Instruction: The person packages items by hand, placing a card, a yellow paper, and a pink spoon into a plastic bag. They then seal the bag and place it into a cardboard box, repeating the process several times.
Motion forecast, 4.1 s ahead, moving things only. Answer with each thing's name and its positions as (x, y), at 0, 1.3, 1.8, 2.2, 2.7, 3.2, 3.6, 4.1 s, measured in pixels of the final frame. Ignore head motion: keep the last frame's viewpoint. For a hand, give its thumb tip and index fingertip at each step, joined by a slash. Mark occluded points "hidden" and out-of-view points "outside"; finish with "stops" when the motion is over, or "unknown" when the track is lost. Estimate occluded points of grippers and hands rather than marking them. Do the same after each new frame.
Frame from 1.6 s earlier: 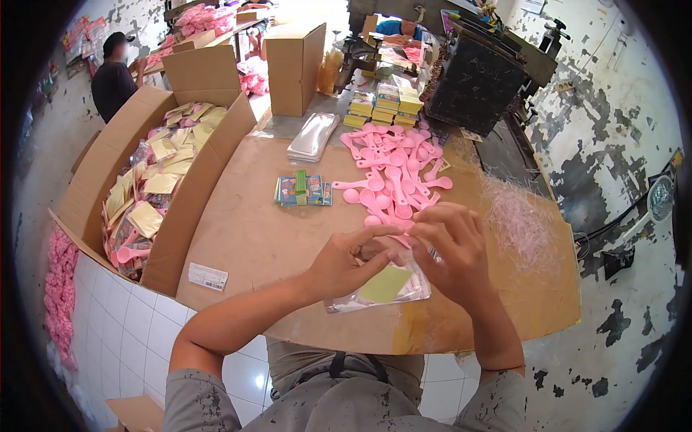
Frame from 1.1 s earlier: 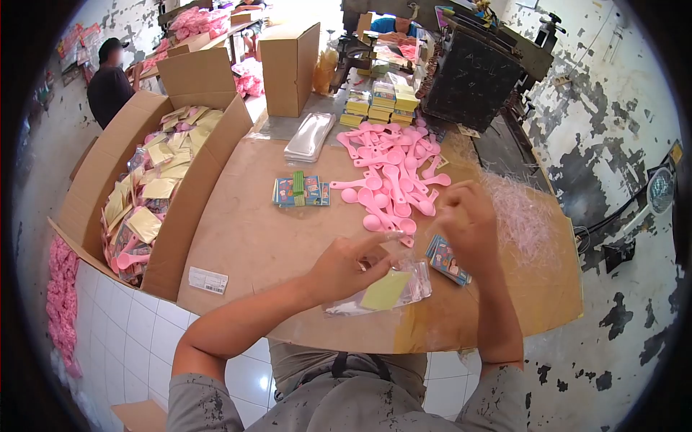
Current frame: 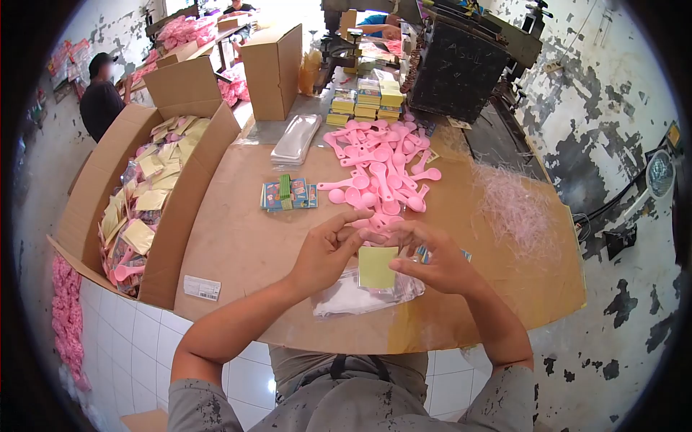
clear bag with card and pink spoon: (377, 265) (385, 265) (384, 247) (298, 152) hidden hidden hidden hidden
clear plastic bag: hidden hidden hidden (370, 287) (373, 283) (371, 283) (370, 280) (363, 270)
blue printed card with yellow back: (441, 258) (441, 258) (441, 258) (441, 258) (444, 255) (418, 254) (416, 258) (409, 264)
left hand: (367, 235)/(372, 215) (372, 245)/(378, 234) (369, 234)/(373, 210) (289, 181)/(299, 175) (375, 274)/(374, 261) (370, 261)/(375, 251) (373, 262)/(378, 250) (368, 248)/(375, 234)
right hand: (398, 259)/(392, 231) (405, 244)/(401, 236) (399, 256)/(393, 236) (436, 235)/(433, 214) (451, 254)/(453, 241) (424, 255)/(423, 240) (420, 258)/(416, 242) (418, 261)/(410, 250)

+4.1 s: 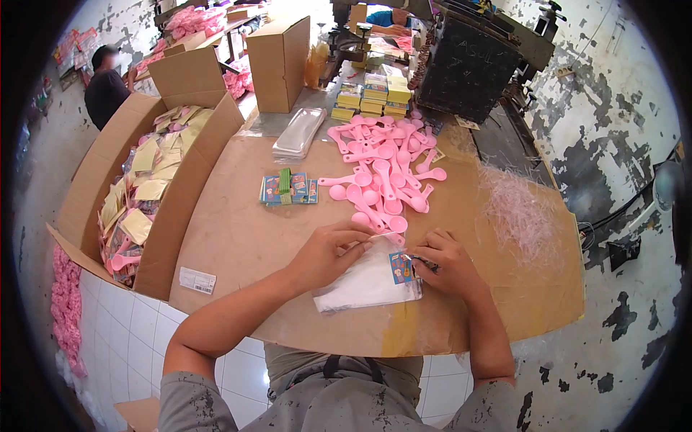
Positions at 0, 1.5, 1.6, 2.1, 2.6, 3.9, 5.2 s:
clear plastic bag: (360, 271) (367, 283) (369, 279) (359, 278) (361, 276) (362, 292) (362, 290)
blue printed card with yellow back: (409, 267) (401, 263) (391, 262) (368, 268) (371, 268) (371, 293) (363, 294)
pink plastic spoon: hidden hidden hidden hidden (421, 238) (369, 289) (354, 302)
left hand: (367, 248)/(374, 234) (379, 275)/(391, 246) (378, 268)/(387, 238) (375, 253)/(382, 238) (373, 251)/(380, 238) (377, 266)/(391, 252) (372, 269)/(379, 238)
right hand: (418, 264)/(410, 252) (405, 257)/(408, 241) (407, 252)/(409, 240) (436, 203)/(430, 187) (441, 247)/(427, 231) (397, 281)/(391, 269) (390, 234)/(392, 219)

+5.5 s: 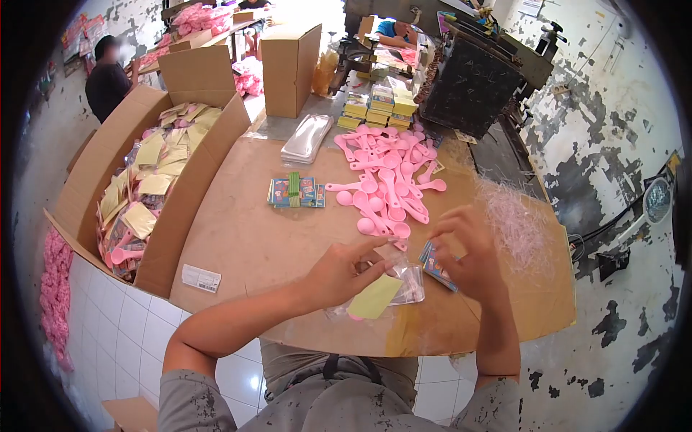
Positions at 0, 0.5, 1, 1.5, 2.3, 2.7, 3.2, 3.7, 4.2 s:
clear plastic bag: (376, 291) (377, 298) (378, 280) (385, 279) (394, 272) (393, 266) (352, 186) hidden hidden
blue printed card with yellow back: (375, 297) (375, 304) (378, 284) (385, 282) (394, 272) (393, 266) (353, 188) hidden hidden
left hand: (383, 268)/(390, 240) (388, 275)/(400, 244) (381, 255)/(388, 227) (383, 251)/(388, 230) (377, 242)/(389, 242) (379, 250)/(389, 238) (339, 201)/(338, 184) (374, 280)/(376, 262) (375, 272)/(376, 259)
right hand: (433, 247)/(435, 234) (405, 253)/(410, 243) (541, 246)/(545, 228) (415, 269)/(411, 246) (418, 257)/(411, 249) (408, 267)/(404, 237) (431, 249)/(428, 225) (452, 263)/(453, 251) (452, 252)/(451, 247)

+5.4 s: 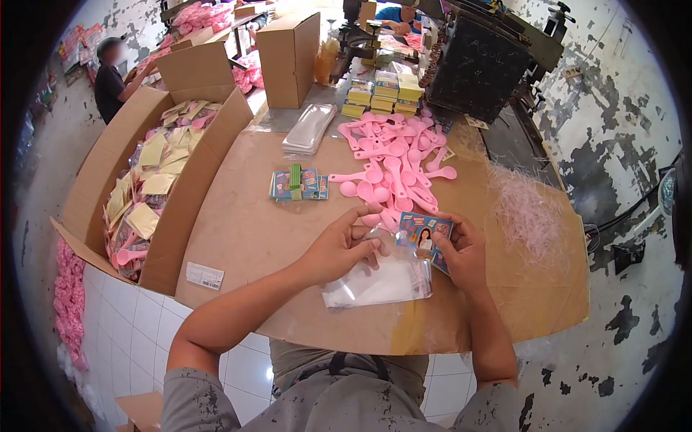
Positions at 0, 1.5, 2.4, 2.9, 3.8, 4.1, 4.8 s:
clear plastic bag: (365, 267) (368, 277) (367, 269) (365, 265) (368, 278) (366, 277) (368, 300)
blue printed card with yellow back: (425, 235) (368, 275) (369, 265) (365, 262) (365, 276) (359, 279) (364, 302)
pink plastic spoon: hidden hidden (426, 205) (418, 230) (372, 267) (362, 268) (361, 296)
left hand: (379, 245)/(382, 213) (382, 264)/(389, 234) (379, 253)/(388, 227) (381, 251)/(385, 222) (383, 257)/(395, 235) (378, 259)/(393, 245) (387, 280)/(404, 260)
right hand: (435, 235)/(438, 215) (404, 213)/(413, 195) (440, 202)/(440, 195) (447, 218)/(444, 204) (405, 249)/(405, 239) (400, 258)/(401, 248) (414, 285)/(404, 277)

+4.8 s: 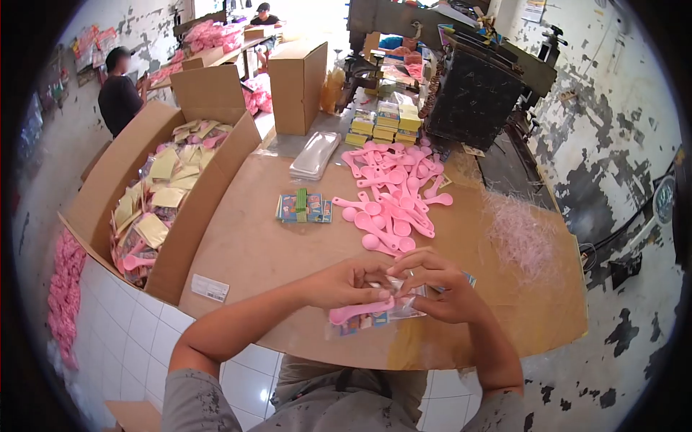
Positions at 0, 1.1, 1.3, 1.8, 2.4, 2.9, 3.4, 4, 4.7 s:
clear plastic bag: (368, 312) (374, 303) (367, 298) (365, 306) (375, 285) (385, 277) (387, 277) (385, 280) (385, 283)
blue printed card with yellow back: (363, 315) (372, 308) (365, 305) (362, 311) (374, 288) (385, 279) stops
left hand: (386, 296)/(401, 278) (385, 272)/(396, 256) (382, 267)/(390, 246) (381, 277)/(388, 247) (378, 256)/(385, 245) (375, 254)/(380, 248) (374, 260)/(378, 252) (368, 261)/(377, 256) (375, 257)/(379, 252)
right hand: (411, 300)/(401, 292) (409, 250)/(408, 238) (404, 251)/(403, 241) (415, 232)/(421, 222) (518, 233)/(519, 216) (402, 260)/(399, 249) (408, 260)/(406, 255) stops

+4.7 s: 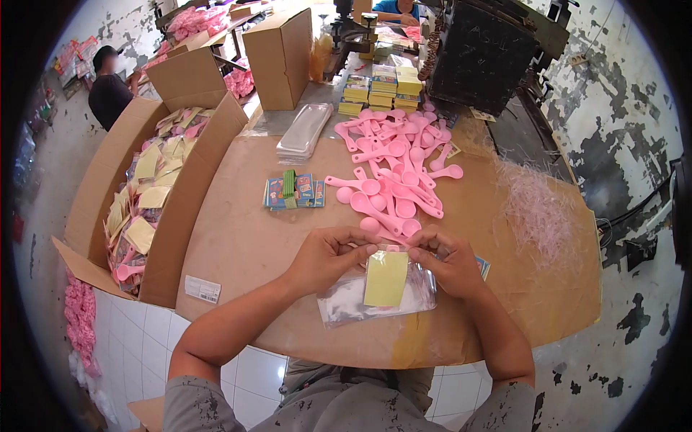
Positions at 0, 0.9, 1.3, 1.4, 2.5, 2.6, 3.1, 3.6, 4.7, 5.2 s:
clear plastic bag: (386, 278) (392, 260) (176, 107) (154, 116) hidden hidden hidden hidden hidden hidden
blue printed card with yellow back: (386, 279) (392, 261) (176, 107) (154, 116) hidden hidden hidden hidden hidden hidden
clear plastic bag: hidden hidden (376, 297) (376, 297) (371, 288) (365, 286) (356, 286) (356, 284) (360, 293) (361, 288)
blue printed card with yellow back: (458, 270) (458, 270) (458, 270) (456, 271) (420, 317) (408, 314) (391, 300) hidden (402, 273) (368, 289)
left hand: (373, 249)/(378, 241) (377, 259)/(383, 246) (207, 147)/(215, 134) (225, 153)/(235, 138) (377, 268)/(381, 255) (372, 264)/(376, 251) (363, 252)/(367, 242) (363, 254)/(366, 246) (379, 280)/(388, 254) (376, 275)/(386, 252)
right hand: (412, 254)/(408, 244) (412, 261)/(411, 231) (443, 237)/(439, 218) (445, 241)/(443, 221) (422, 315)/(423, 306) (410, 308)/(410, 299) (399, 298)/(397, 287) (401, 295)/(399, 285) (412, 266)/(413, 252) (419, 238)/(417, 220)

